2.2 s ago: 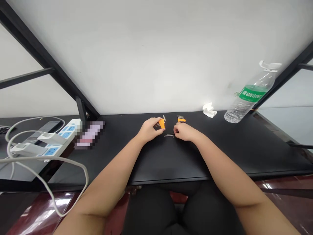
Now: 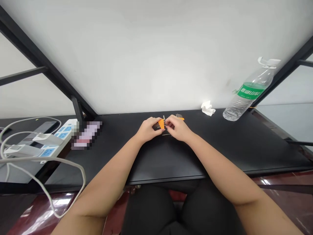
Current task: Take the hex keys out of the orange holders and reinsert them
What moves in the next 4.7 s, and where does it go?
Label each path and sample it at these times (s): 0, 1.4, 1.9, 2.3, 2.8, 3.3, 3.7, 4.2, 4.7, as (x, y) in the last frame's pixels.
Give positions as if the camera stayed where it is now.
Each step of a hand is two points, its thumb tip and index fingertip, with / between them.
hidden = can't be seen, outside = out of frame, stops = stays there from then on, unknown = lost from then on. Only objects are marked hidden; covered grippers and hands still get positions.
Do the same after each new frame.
small silver hex key: (166, 134) (166, 134) (167, 135) (167, 134) (170, 133) (166, 126) stops
right hand: (168, 127)/(167, 127) (173, 132)/(171, 135) (172, 133)/(172, 135) (173, 134)/(172, 136) (176, 136)/(175, 137) (172, 127)/(171, 129) (171, 125)/(170, 127) (172, 124)/(170, 127) (169, 125)/(167, 128)

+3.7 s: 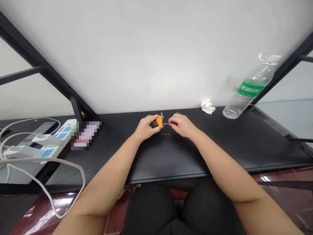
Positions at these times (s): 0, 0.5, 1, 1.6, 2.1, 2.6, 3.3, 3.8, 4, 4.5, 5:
thin silver hex key: (166, 134) (166, 134) (166, 134) (166, 134) (169, 134) (164, 125) (165, 127) (164, 127) (164, 127) hidden hidden
left hand: (162, 127)/(161, 117) (162, 127)/(161, 117) (162, 128)/(161, 119) (163, 128)/(162, 120) (162, 128)/(161, 119) (160, 126)/(159, 117) (162, 130)/(163, 122) (162, 129)/(162, 120) (162, 129)/(162, 120) (163, 130)/(164, 125) (164, 126)/(163, 132)
right hand: (171, 123)/(170, 126) (172, 123)/(170, 125) (169, 123)/(167, 127) (167, 127)/(167, 128) (174, 136)/(174, 136) (170, 126)/(168, 128) (167, 127)/(164, 130) (165, 127)/(164, 129) (166, 126)/(163, 128) (166, 129)/(166, 124) (163, 128)/(165, 128)

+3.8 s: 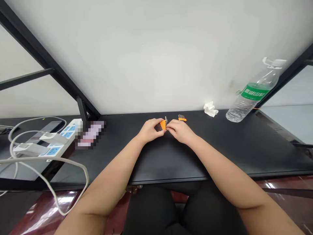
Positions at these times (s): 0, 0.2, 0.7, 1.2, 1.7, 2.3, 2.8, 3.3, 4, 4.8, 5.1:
orange holder with hex keys: (163, 125) (163, 125) (163, 127) (165, 127) stops
left hand: (165, 131)/(164, 122) (165, 131)/(165, 122) (166, 131)/(166, 127) (167, 128)/(165, 133) (165, 128)/(161, 134) (164, 132)/(165, 127) (166, 132)/(165, 133) stops
right hand: (168, 128)/(166, 131) (168, 128)/(166, 130) (169, 130)/(168, 126) (165, 130)/(168, 130) (167, 134)/(166, 130) (166, 132)/(165, 130) (167, 131)/(167, 131) (167, 127)/(168, 129) (167, 125)/(170, 126) stops

